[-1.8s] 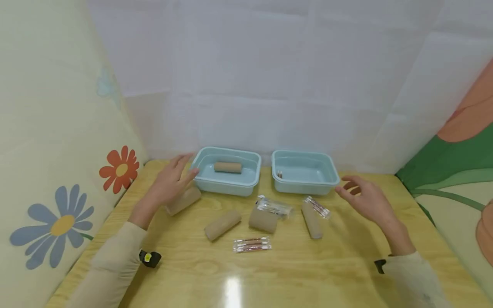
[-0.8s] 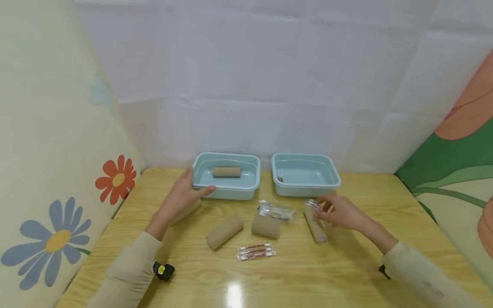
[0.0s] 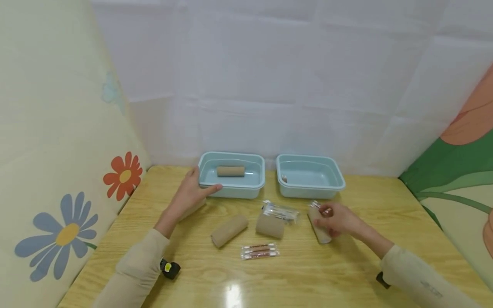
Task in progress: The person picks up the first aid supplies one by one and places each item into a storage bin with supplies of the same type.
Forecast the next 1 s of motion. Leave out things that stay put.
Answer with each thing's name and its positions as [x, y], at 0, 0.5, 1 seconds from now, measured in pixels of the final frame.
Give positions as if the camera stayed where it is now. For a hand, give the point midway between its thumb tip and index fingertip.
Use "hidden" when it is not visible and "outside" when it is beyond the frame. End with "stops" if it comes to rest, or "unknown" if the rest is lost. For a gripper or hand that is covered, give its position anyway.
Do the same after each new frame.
narrow cardboard tube: [319, 226] [318, 225] [311, 215]
right hand: [299, 216] [299, 215] [292, 206]

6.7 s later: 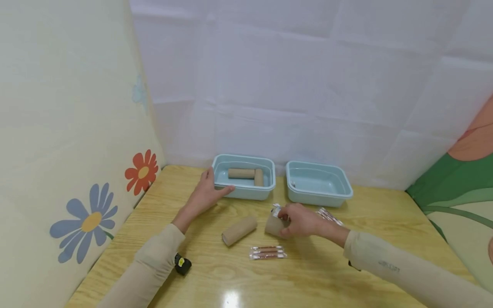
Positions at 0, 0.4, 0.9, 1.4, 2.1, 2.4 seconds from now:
wide cardboard tube: [277, 226] [277, 225] [277, 215] [273, 198] [263, 174] [257, 170]
right hand: [264, 224] [264, 224] [264, 212] [260, 197] [248, 175] [242, 170]

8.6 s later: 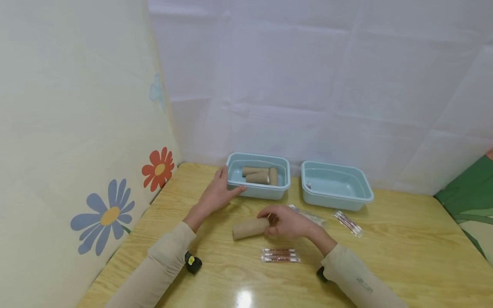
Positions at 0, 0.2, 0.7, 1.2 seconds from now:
long cardboard tube: [251, 227] [252, 226] [254, 221] [261, 204]
right hand: [245, 223] [246, 222] [249, 218] [256, 202]

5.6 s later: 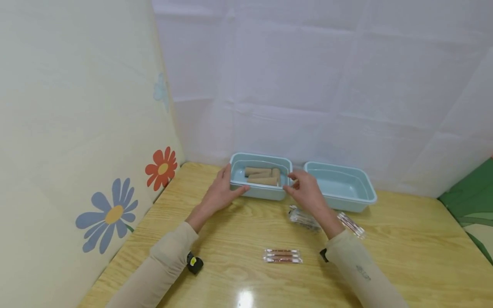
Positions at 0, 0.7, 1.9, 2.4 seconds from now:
left hand: [223, 173] [212, 179] [207, 197] [208, 196]

